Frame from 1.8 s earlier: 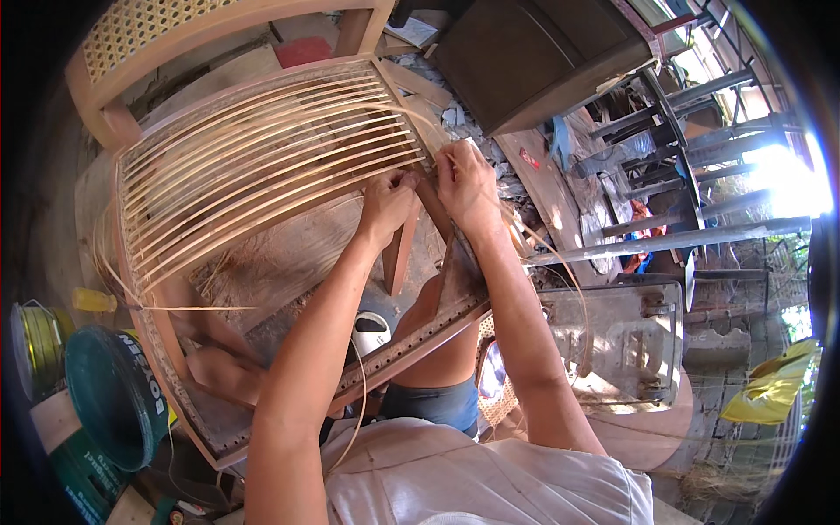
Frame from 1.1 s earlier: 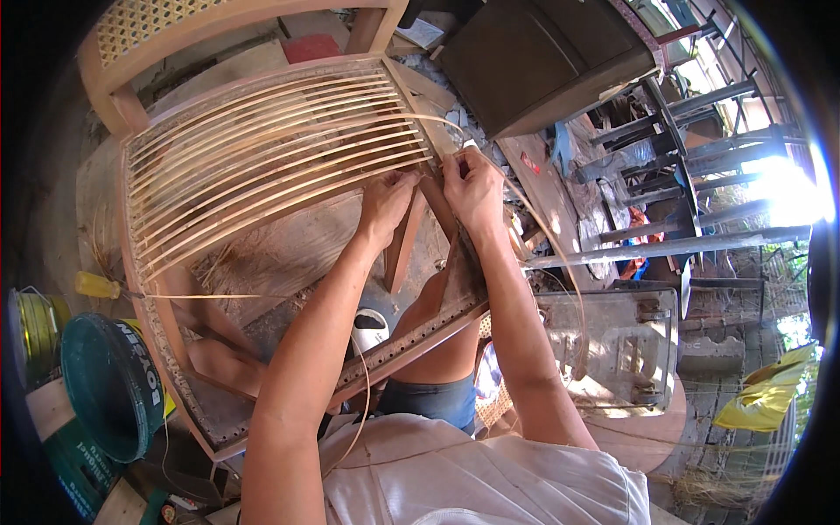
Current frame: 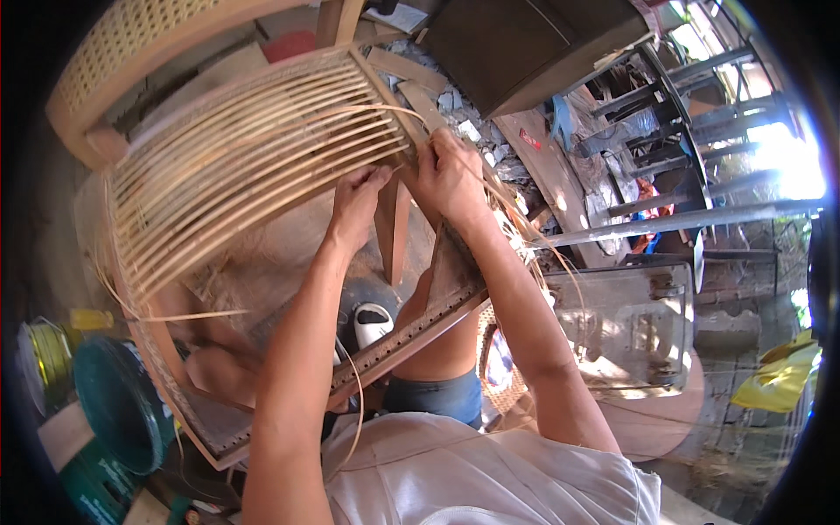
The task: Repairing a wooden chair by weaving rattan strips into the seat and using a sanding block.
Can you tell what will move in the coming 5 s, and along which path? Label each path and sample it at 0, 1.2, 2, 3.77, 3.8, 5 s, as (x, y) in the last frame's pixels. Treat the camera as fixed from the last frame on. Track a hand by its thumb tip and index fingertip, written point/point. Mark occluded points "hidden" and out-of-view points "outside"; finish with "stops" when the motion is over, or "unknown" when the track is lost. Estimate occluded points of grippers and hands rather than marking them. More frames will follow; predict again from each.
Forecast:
long thin rattan strip: (407, 112) (402, 119) (396, 101) (374, 134) (376, 132) (473, 151)
left hand: (387, 167)/(396, 175) (389, 164)/(390, 174) (377, 176)/(381, 182) (378, 171)/(378, 167) (381, 187)/(378, 181) unknown
right hand: (424, 147)/(432, 149) (423, 149)/(433, 150) (421, 148)/(428, 148) (430, 286)/(429, 284) (438, 298)/(436, 294) (358, 255)/(354, 250)

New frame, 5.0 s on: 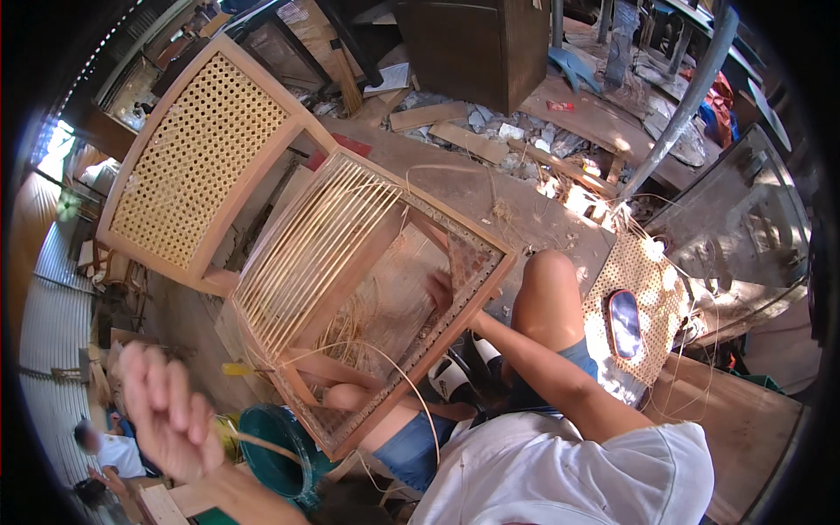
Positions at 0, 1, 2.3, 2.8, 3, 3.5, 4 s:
long thin rattan strip: (409, 177) (397, 172) (287, 315) (452, 237) (447, 234) (450, 228) (437, 234)
left hand: (131, 389)/(138, 346) (389, 188)/(381, 196) (263, 197)/(279, 210) (270, 333)/(282, 341) (269, 342)/(285, 352) (275, 354)/(287, 361) (298, 337)/(308, 342)
right hand: (425, 284)/(424, 281) (400, 227)/(391, 236) (417, 261)/(406, 246) (393, 254)/(381, 246) (388, 263)/(375, 249) (399, 269)/(381, 253) (410, 264)/(400, 252)

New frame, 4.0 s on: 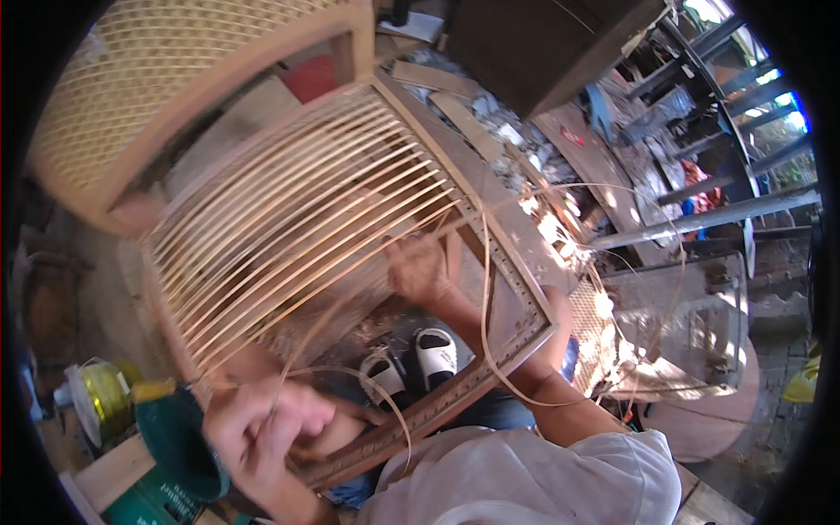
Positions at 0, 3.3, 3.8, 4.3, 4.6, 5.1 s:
long thin rattan strip: (486, 262) (447, 73) (490, 108) (391, 83) (383, 98) (205, 203)
right hand: (396, 258)/(390, 241) (411, 239)/(404, 231) (384, 269)/(379, 261) (375, 278)/(387, 254) (382, 285)/(393, 260) (365, 320)/(370, 297)

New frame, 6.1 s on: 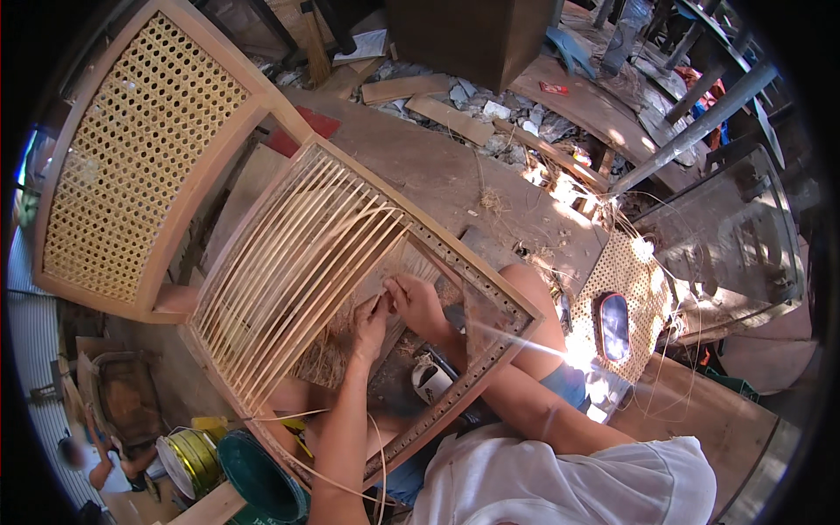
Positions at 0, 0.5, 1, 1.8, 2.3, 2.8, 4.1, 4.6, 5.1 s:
long thin rattan strip: (322, 234) (380, 273) (368, 335) outside (123, 399) (313, 208) (351, 228) (341, 227) (343, 262)
left hand: (385, 294)/(393, 302) (395, 363)/(384, 362) (372, 394)/(409, 389) unknown
right hand: (387, 282)/(396, 291) (390, 358)/(396, 351) (406, 247)/(399, 244) (402, 322)/(401, 320) (388, 256)/(387, 250) (396, 269)/(390, 275) (405, 335)/(412, 319) (407, 257)/(411, 250) (392, 258)/(391, 261)

